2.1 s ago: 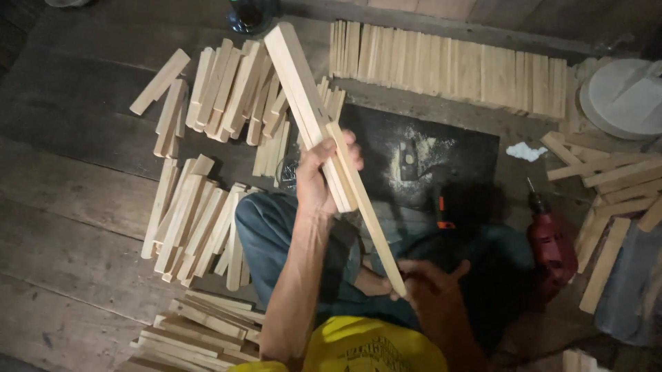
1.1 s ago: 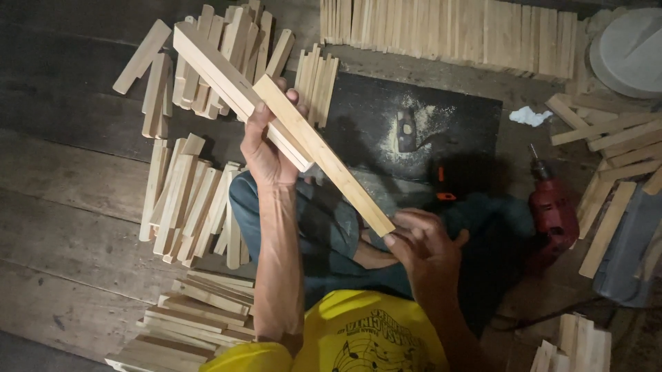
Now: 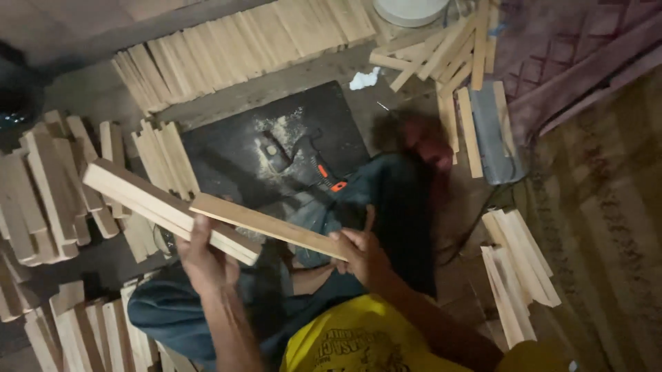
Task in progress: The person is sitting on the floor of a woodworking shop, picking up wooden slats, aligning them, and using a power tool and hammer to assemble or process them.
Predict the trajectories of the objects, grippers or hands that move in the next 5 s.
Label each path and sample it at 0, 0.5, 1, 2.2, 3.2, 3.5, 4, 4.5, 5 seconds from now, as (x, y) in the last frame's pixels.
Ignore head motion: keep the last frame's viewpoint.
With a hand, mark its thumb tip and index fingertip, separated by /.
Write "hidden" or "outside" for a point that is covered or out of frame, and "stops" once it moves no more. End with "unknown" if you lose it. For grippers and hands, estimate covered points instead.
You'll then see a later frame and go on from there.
pivoting pair of wooden slats: (171, 211) (162, 215) (94, 243) (40, 259) outside outside (41, 261) (202, 282) (205, 274)
flat wooden slat: (271, 227) (291, 220) (290, 220) (236, 239) (226, 236) (231, 238) (255, 221) (451, 44) (459, 52)
left hand: (201, 212)/(190, 203) (222, 209)/(212, 187) (198, 224)/(174, 206) (130, 241)/(110, 218) (108, 262)/(82, 231) (114, 268)/(79, 240) (154, 240)/(126, 216) (226, 287)/(209, 275) (227, 283)/(209, 270)
right hand: (336, 235)/(331, 251) (358, 242)/(349, 239) (355, 242)/(351, 233) (320, 269)/(303, 260) (308, 263)/(311, 258) (311, 257)/(312, 243) (315, 256)/(311, 233) (457, 93)/(470, 85) (454, 135)/(465, 141)

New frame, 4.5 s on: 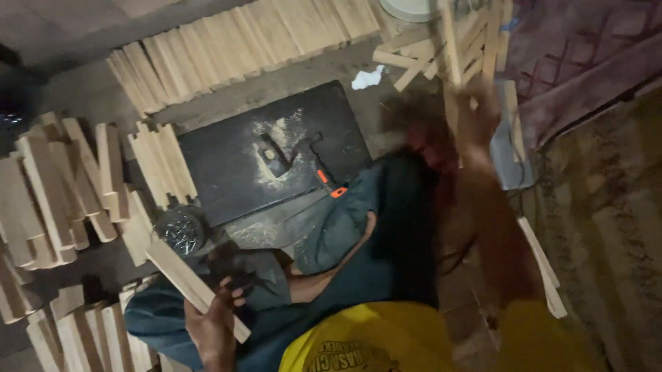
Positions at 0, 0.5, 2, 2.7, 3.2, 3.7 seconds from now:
pivoting pair of wooden slats: (197, 290) (200, 282) outside stops
flat wooden slat: (446, 127) (459, 118) (187, 213) (145, 251) (136, 262) (115, 290)
flat wooden slat: hidden hidden (247, 199) (217, 211) (209, 219) (190, 218)
left hand: (222, 294)/(205, 281) (224, 290)/(206, 276) (147, 254)/(160, 197) (109, 252)/(129, 226) (84, 269)/(103, 279) (51, 287)/(91, 241)
right hand: (457, 94)/(471, 86) (456, 136)/(467, 142) (280, 233)/(268, 236) (260, 244)/(252, 240) (265, 266)/(256, 247) (261, 271)/(259, 249)

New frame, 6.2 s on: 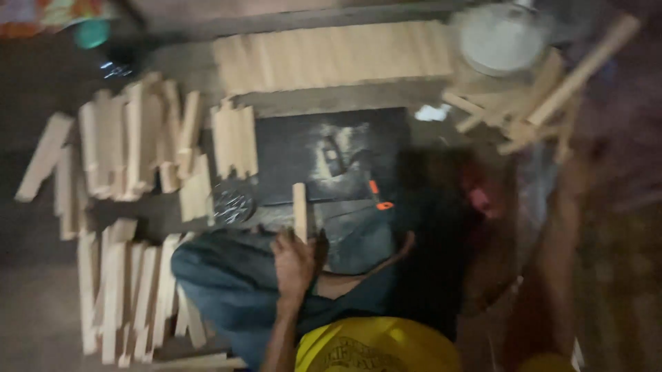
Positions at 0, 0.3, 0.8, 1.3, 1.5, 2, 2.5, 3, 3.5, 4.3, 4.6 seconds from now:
pivoting pair of wooden slats: (300, 219) (310, 231) (303, 219) (303, 200) (299, 197) (302, 191) (310, 185) (300, 189) stops
thin wooden stick: hidden hidden hidden hidden hidden hidden hidden hidden (186, 163) (290, 176) (289, 178)
left hand: (308, 243)/(294, 231) (310, 233)/(314, 231) (307, 222)/(309, 228) (309, 228)/(306, 228) (308, 231)/(304, 228) (270, 206)/(271, 207) (170, 190)/(167, 190) (198, 173)/(191, 177) (207, 165)/(202, 165) (294, 217)/(296, 210) (290, 211)/(290, 207)
right hand: (568, 138)/(584, 139) (388, 228)/(391, 217) (308, 250)/(322, 226) (319, 221)/(325, 211) (316, 214)/(325, 202) (312, 215)/(317, 199) (322, 212)/(324, 198) (319, 216)/(322, 201) (319, 218)/(319, 202) (310, 219)/(317, 202) (313, 220)/(318, 205)

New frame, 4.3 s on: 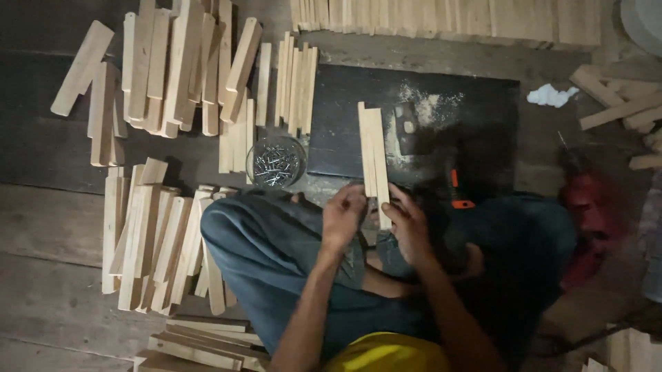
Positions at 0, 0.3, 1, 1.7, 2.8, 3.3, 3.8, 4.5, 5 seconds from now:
pivoting pair of wooden slats: (379, 168) (376, 171) (377, 174) (370, 171) (379, 179) (384, 188) (389, 190) (394, 205) (387, 226)
thin wooden stick: (365, 150) (361, 151) (359, 158) (355, 160) (360, 147) (366, 150) (375, 147) (375, 168) hidden
left hand: (362, 197)/(364, 189) (356, 188)/(355, 183) (363, 185)/(356, 182) (366, 189)/(359, 180) (371, 152)/(368, 149) (376, 159)/(373, 154) (382, 158)/(377, 151) (380, 177)/(387, 173) (370, 191)/(386, 189)
right hand: (380, 204)/(388, 185) (383, 206)/(388, 188) (378, 202)/(390, 185) (378, 200)/(378, 200) (375, 235)/(379, 214) (395, 211)/(401, 177) (389, 214)/(406, 170) (390, 196)/(401, 186) (385, 226)/(399, 210)

